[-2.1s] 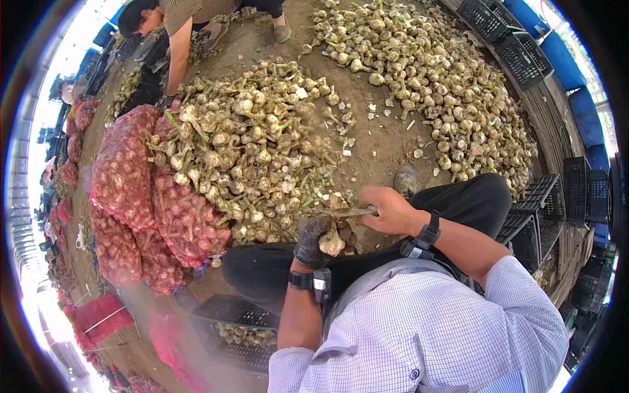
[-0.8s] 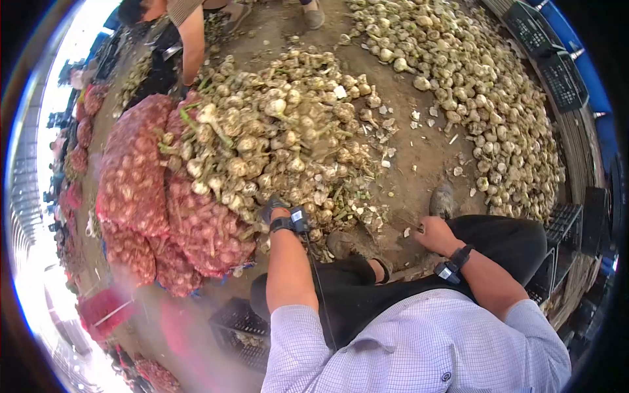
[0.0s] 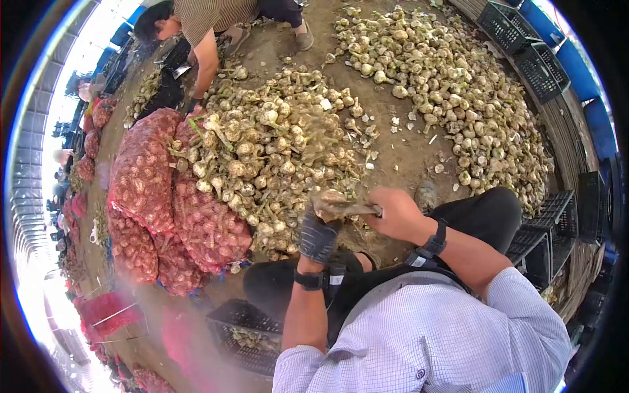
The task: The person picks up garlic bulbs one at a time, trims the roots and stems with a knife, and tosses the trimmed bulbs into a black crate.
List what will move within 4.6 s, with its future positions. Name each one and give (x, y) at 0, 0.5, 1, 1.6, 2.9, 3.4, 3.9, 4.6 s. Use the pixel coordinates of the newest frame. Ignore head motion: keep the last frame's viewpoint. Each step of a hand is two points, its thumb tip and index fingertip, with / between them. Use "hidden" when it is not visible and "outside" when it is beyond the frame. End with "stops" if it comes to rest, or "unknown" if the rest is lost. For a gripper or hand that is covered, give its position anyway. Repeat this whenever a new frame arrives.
broad-bladed knife: (349, 208) (362, 247) (373, 226) (386, 199) (363, 202) (458, 124) (400, 191) (348, 229)
garlic bulb: (329, 204) (357, 230) (368, 273) (369, 232) (367, 231) hidden hidden hidden
left hand: (343, 216)/(331, 198) (371, 249)/(365, 235) (367, 268)/(369, 250) (371, 240)/(356, 216) (375, 245)/(368, 226) (240, 241)/(237, 230) (260, 243)/(253, 238) (330, 250)/(313, 222)
right hand: (366, 216)/(373, 206) (387, 250)/(392, 236) (407, 217)/(411, 215) (376, 237)/(377, 217) (372, 228)/(373, 216) (443, 147)/(454, 141) (405, 204)/(413, 195) (365, 240)/(371, 225)

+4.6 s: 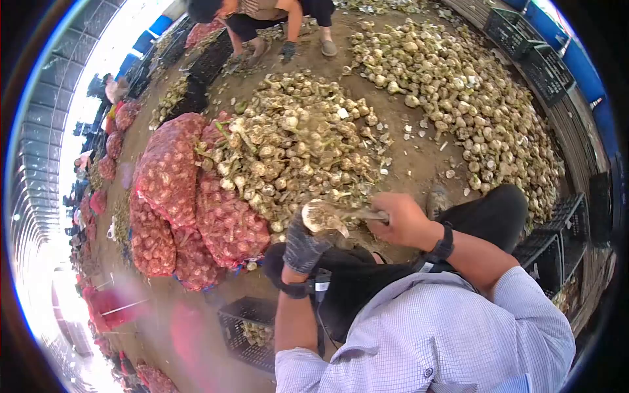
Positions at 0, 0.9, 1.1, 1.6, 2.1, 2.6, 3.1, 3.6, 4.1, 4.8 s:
broad-bladed knife: (358, 214) (363, 242) (362, 237) (381, 197) (365, 243) (400, 197) (393, 209) (385, 213) (394, 200) (374, 186)
garlic bulb: (320, 216) (353, 226) (352, 228) (347, 232) (353, 231) (356, 235) (375, 217) (364, 240) (356, 244) (377, 223)
left hand: (340, 231)/(326, 208) (368, 247)/(366, 236) (367, 243)/(364, 233) (365, 245)/(354, 223) (366, 250)/(368, 235) (369, 250)/(365, 228) (359, 229)/(359, 213) (363, 232)/(367, 224) (355, 232)/(356, 226) (379, 230)/(368, 219)
right hand: (372, 225)/(378, 212) (386, 242)/(386, 225) (386, 234)/(387, 220) (386, 214)/(392, 211) (384, 244)/(387, 230) (403, 207)/(407, 199) (383, 222)/(384, 206) (397, 221)/(397, 212) (405, 212)/(410, 208) (379, 214)/(385, 213)

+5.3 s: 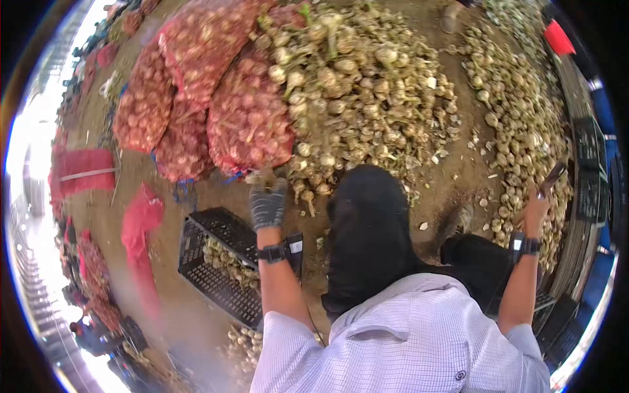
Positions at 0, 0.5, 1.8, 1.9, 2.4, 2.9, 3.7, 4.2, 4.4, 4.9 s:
broad-bladed knife: (551, 180) (474, 191) (451, 231) (449, 234) (486, 198) (441, 234) (465, 202) (455, 214) (453, 215) (468, 196)
garlic bulb: hidden hidden (449, 207) (449, 213) (457, 226) (429, 211) (515, 183) hidden hidden hidden
left hand: (284, 184)/(268, 170) (315, 205)/(301, 204) (447, 237)/(445, 221) (446, 239)/(445, 222) (461, 244)/(462, 220) (441, 234)/(443, 224) (499, 188)/(496, 179) (380, 158)/(377, 149) (375, 161)/(375, 151) (441, 175)/(443, 181)
right hand: (528, 185)/(530, 195) (466, 205)/(474, 199) (462, 250)/(476, 237) (460, 250)/(473, 237) (473, 227)/(468, 221) (454, 245)/(467, 234) (462, 218)/(464, 222) (458, 223)/(460, 227) (456, 224)/(457, 228) (470, 213)/(471, 210)

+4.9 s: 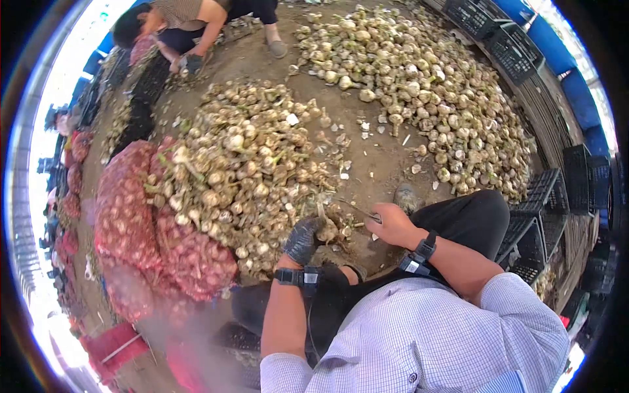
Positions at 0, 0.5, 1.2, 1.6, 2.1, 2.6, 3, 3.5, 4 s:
broad-bladed knife: (358, 209) (340, 257) (340, 240) (326, 233) (324, 270) (329, 264) (385, 214) hidden hidden
garlic bulb: (325, 230) (338, 250) (341, 255) (319, 257) (317, 256) (318, 254) (315, 251) hidden hidden
left hand: (319, 216)/(328, 217) (333, 264)/(339, 256) (336, 264)/(338, 245) (332, 266)/(320, 246) (335, 268)/(325, 251) (333, 268)/(330, 256) (327, 257)/(323, 243) (235, 193)/(213, 191) (225, 195)/(214, 185)
right hand: (369, 223)/(372, 216) (363, 262)/(363, 248) (347, 268)/(347, 249) (337, 256)/(338, 241) (351, 270)/(350, 256) (352, 262)/(352, 248) (387, 220)/(393, 218) (384, 224)/(392, 222) (373, 224)/(380, 221)

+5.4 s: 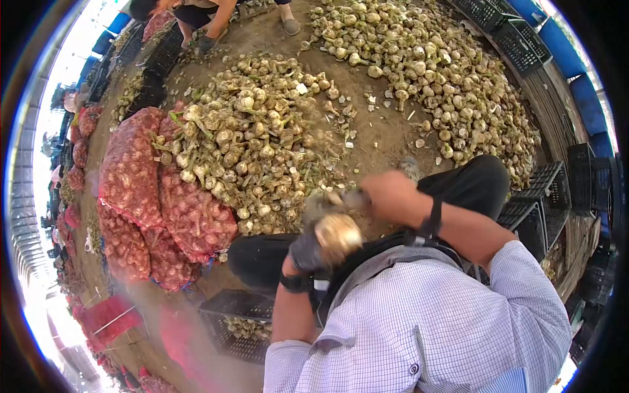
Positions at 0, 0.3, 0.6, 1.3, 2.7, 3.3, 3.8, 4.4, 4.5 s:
broad-bladed knife: (339, 199) (357, 183) (344, 238) (352, 203) (349, 208) (359, 195) (381, 168) (375, 177) (374, 175)
garlic bulb: (337, 236) (332, 227) (332, 221) (335, 224) (341, 225) (322, 253) hidden hidden hidden
left hand: (354, 254)/(360, 230) (339, 241)/(345, 219) (342, 241)/(345, 220) (346, 238)/(349, 223) (345, 233)/(341, 211) (315, 233)/(330, 223) (329, 130)/(306, 119) (208, 184)/(208, 187) (211, 177)/(212, 181)
right hand: (367, 208)/(373, 196) (373, 190)/(376, 180) (369, 231)/(366, 214) (369, 207)/(372, 196) (370, 213)/(369, 199) (384, 201)/(389, 194) (397, 181)/(405, 178) (390, 187)/(395, 182) (391, 185)/(396, 179)

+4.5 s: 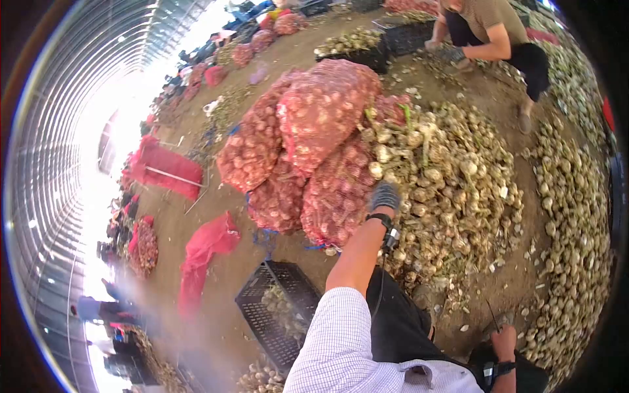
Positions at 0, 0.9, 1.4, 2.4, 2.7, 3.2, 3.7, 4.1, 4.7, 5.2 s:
broad-bladed knife: (493, 316) (518, 304) (517, 312) (492, 321) (481, 334) (498, 324) (472, 344) (472, 345) (504, 321) (527, 304)
garlic bulb: hidden hidden hidden (452, 328) (474, 334) (472, 329) (472, 327) (472, 328) (478, 342) (505, 319)
left hand: (396, 193)/(391, 196) (476, 336)/(480, 320) (474, 337)/(480, 325) (453, 331)/(461, 312) (471, 329)/(478, 313) (469, 341)/(480, 322) (463, 350)/(473, 339) (464, 345)/(470, 335) (477, 352)/(482, 334) (477, 331)/(484, 302)
right hand: (495, 334)/(500, 333) (493, 326)/(500, 315) (490, 333)/(499, 315) (486, 335)/(492, 332) (470, 342)/(480, 329) (487, 342)/(490, 335) (480, 357)/(492, 350) (479, 358)/(490, 351) (503, 337)/(508, 337) (507, 325)/(511, 317)

